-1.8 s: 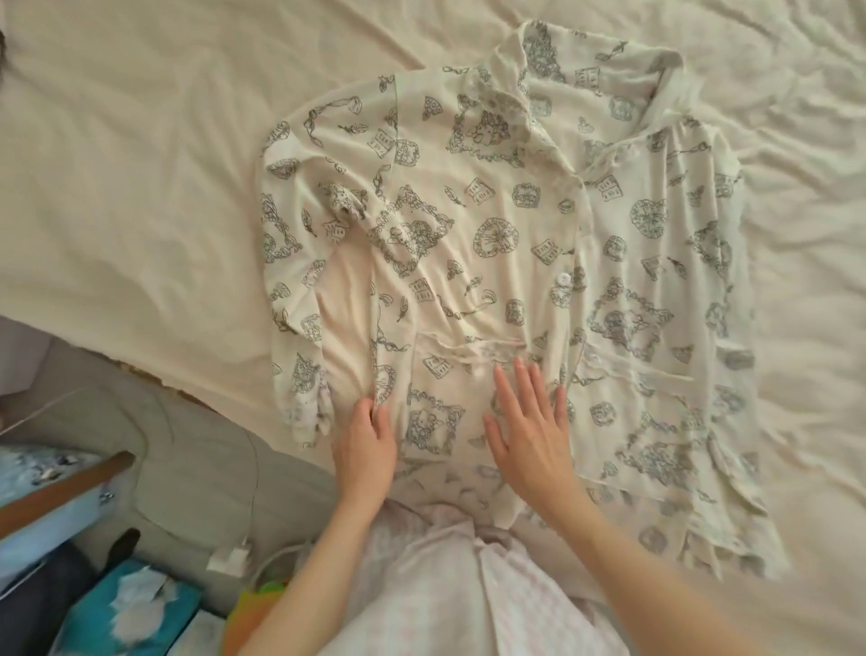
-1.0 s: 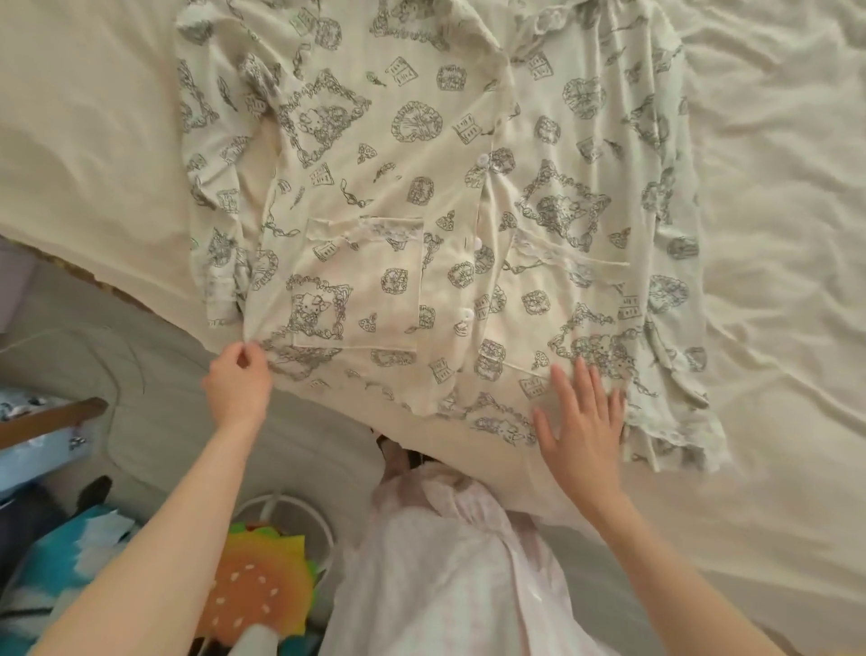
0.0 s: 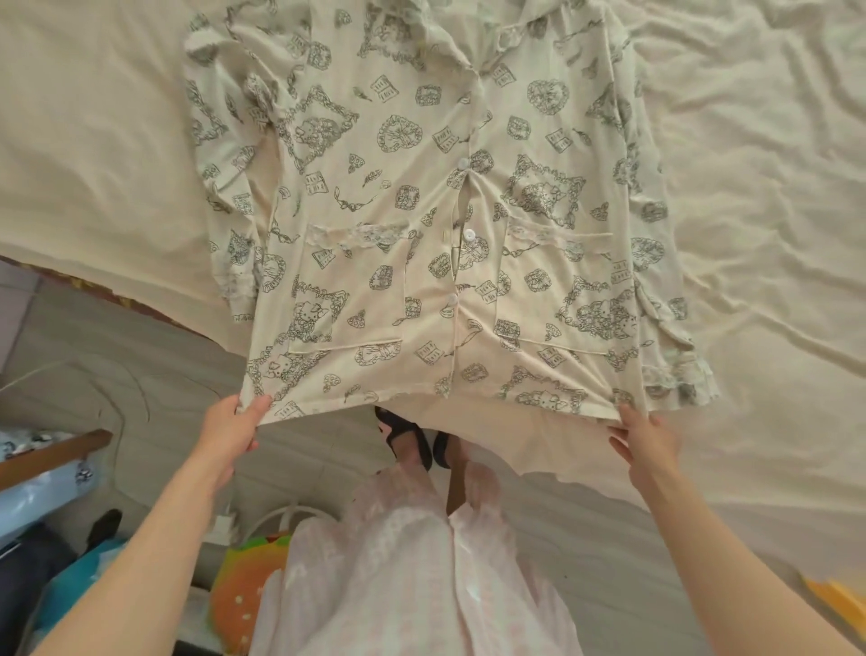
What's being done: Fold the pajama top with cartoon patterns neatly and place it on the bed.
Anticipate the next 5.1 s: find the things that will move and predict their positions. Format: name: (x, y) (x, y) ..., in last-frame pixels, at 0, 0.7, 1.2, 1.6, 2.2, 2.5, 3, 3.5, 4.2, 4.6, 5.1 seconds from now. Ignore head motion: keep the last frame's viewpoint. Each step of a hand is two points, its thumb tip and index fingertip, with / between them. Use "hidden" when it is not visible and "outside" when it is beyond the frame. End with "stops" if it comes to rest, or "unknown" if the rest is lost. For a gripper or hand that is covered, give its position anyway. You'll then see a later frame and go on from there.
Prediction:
white cartoon-print pajama top: (453, 196) (455, 209) (456, 197) (459, 195) (547, 181) (576, 174) (520, 151) (465, 179) (490, 153) (489, 137) (485, 136)
left hand: (267, 397)/(268, 401) (463, 351)/(440, 337) (461, 363)/(463, 354) (525, 375)/(532, 334) (667, 310)/(665, 308) (736, 231)/(714, 261) (464, 226)/(483, 226) (481, 147)/(475, 130) (600, 27)/(598, 35) (621, 19)/(610, 33) (603, 60)/(588, 20)
right hand: (618, 408)/(620, 410) (499, 386)/(494, 386) (562, 392)/(559, 399) (679, 374)/(666, 378) outside (678, 325)/(652, 316) (659, 272)/(639, 280) (592, 169)/(561, 198) (622, 136)/(614, 129) (607, 152)/(599, 151) (606, 154)/(611, 146)

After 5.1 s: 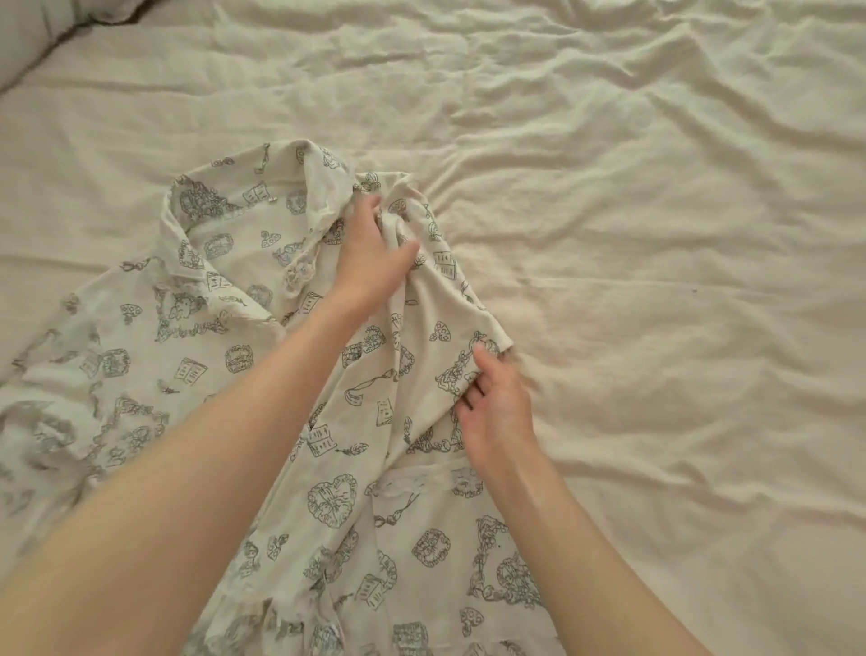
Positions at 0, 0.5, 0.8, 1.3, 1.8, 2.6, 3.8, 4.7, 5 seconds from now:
white cartoon-print pajama top: (284, 413) (291, 454) (276, 445) (264, 445) (230, 470) (83, 602) outside (207, 493) (252, 452)
left hand: (415, 239)/(384, 199) (346, 478)/(338, 468) (304, 501)/(287, 486) (233, 537)/(246, 530) (203, 604)/(216, 591) outside outside (33, 591)/(62, 575) (195, 487)/(199, 468)
right hand: (463, 348)/(467, 334) (391, 432)/(383, 436) (378, 459)/(364, 460) (343, 523)/(335, 505) (221, 651)/(276, 589) outside outside (174, 643)/(207, 624) (213, 570)/(219, 576)

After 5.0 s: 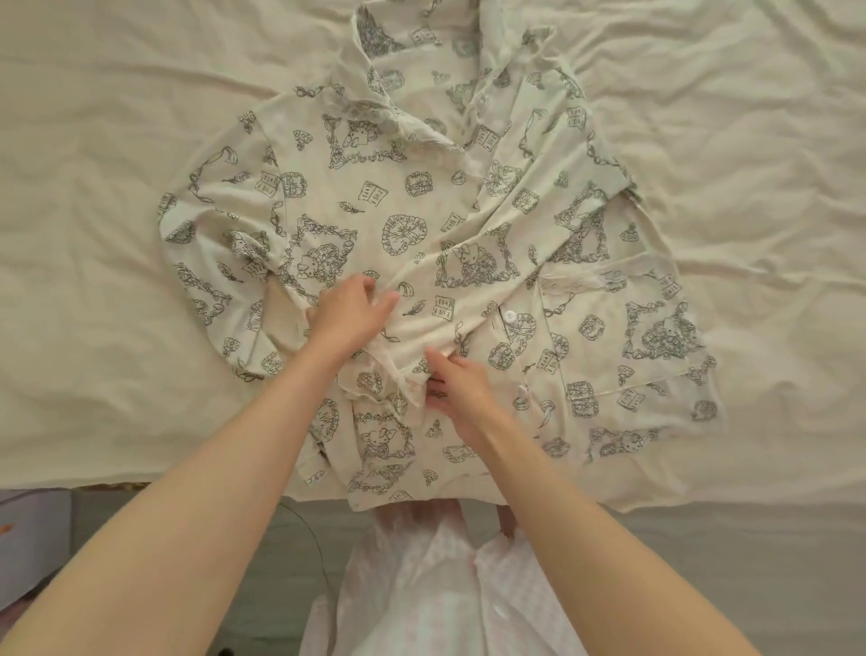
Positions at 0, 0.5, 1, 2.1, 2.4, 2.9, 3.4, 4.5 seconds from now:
white cartoon-print pajama top: (447, 257) (449, 253) (455, 259) (465, 264) (408, 269) (410, 280) (381, 291) (485, 306)
left hand: (396, 287)/(376, 286) (352, 299)/(351, 292) (516, 90)/(513, 104) (266, 372)/(253, 386) (204, 387)/(203, 400) (206, 467)/(208, 448) (195, 469)/(201, 466) (614, 347)/(617, 303)
right hand: (422, 351)/(415, 365) (456, 350)/(450, 364) (607, 174)/(595, 182) (300, 388)/(301, 346) (273, 399)/(279, 380) (272, 441)/(281, 436) (240, 449)/(246, 464) (649, 257)/(538, 317)

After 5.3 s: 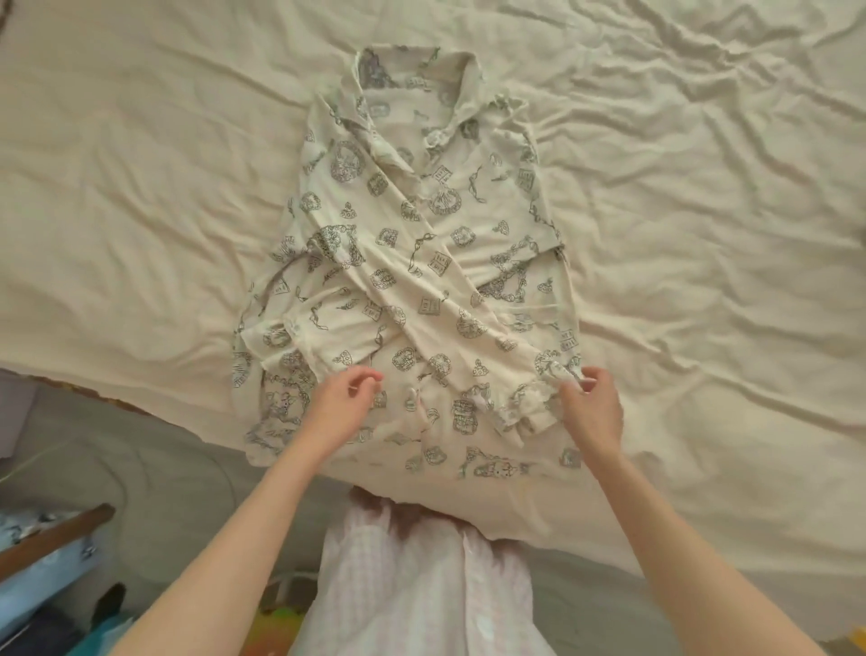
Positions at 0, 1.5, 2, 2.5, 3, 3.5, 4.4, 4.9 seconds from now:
white cartoon-print pajama top: (419, 277) (375, 252) (392, 275) (392, 299) (402, 323) (398, 360) (409, 220) (413, 277)
left hand: (370, 376)/(386, 372) (233, 267)/(228, 264) (260, 387)/(258, 389) (244, 493)/(249, 483) (229, 536)/(241, 527) (166, 495)/(183, 489) (254, 307)/(264, 333) (235, 362)/(232, 350)
right hand: (562, 381)/(576, 372) (289, 166)/(293, 140) (415, 349)/(434, 320) (554, 434)/(583, 433) (582, 492)/(574, 482) (653, 455)/(638, 452) (535, 279)/(517, 314) (568, 334)/(566, 328)

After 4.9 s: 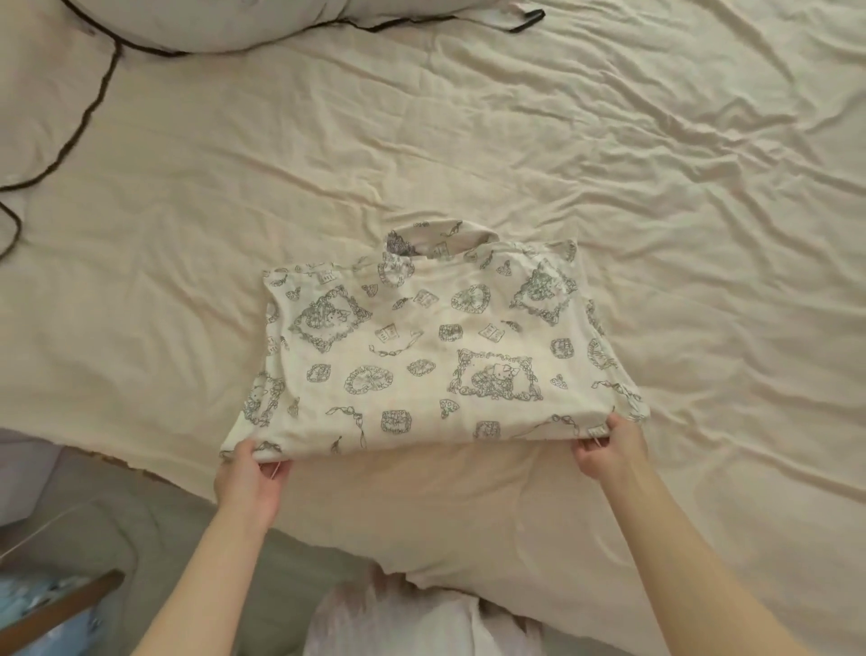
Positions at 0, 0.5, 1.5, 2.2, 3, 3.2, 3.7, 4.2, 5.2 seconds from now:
white cartoon-print pajama top: (436, 352) (536, 372) (531, 351) (548, 388) (516, 370) (515, 375) (575, 447) outside outside
left hand: (264, 438)/(262, 426) (519, 362)/(517, 368) (463, 455)/(498, 426) (501, 406)/(486, 364) (467, 359)/(416, 332) (463, 367)/(434, 357) (512, 416)/(506, 397) outside outside
right hand: (590, 406)/(587, 399) (653, 443)/(621, 447) (602, 420)/(618, 417) (660, 395)/(658, 398) (575, 358)/(596, 352) (577, 375)/(576, 367) (648, 475)/(651, 462) outside outside

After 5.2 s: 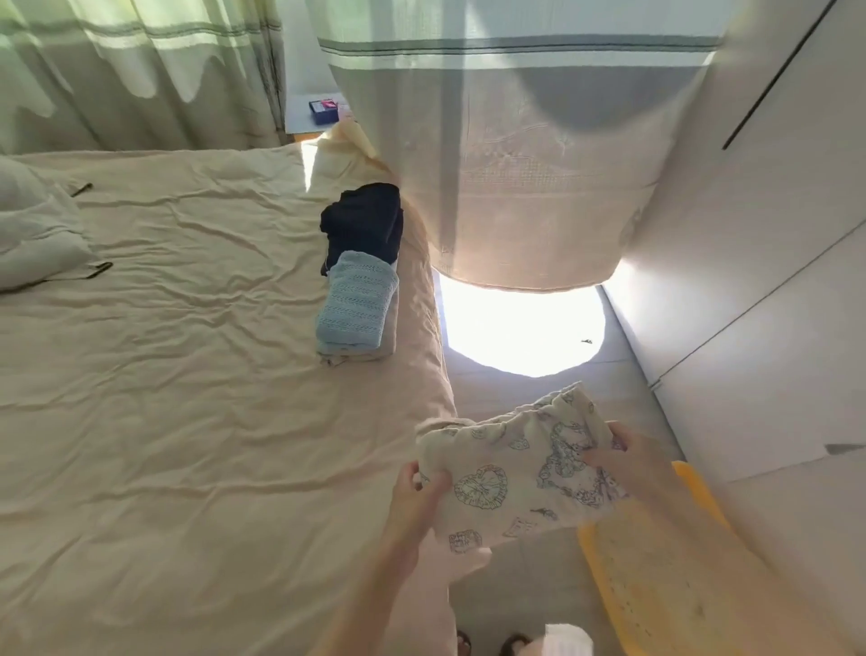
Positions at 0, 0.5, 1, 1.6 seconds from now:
white cartoon-print pajama top: (517, 471) (521, 329) (387, 260) (355, 272)
left hand: (453, 479)/(443, 468) (489, 363)/(473, 366) (370, 291)/(358, 293) (348, 295)/(317, 308)
right hand: (581, 454)/(582, 434) (554, 293)/(545, 287) (405, 227)/(399, 225) (366, 244)/(369, 248)

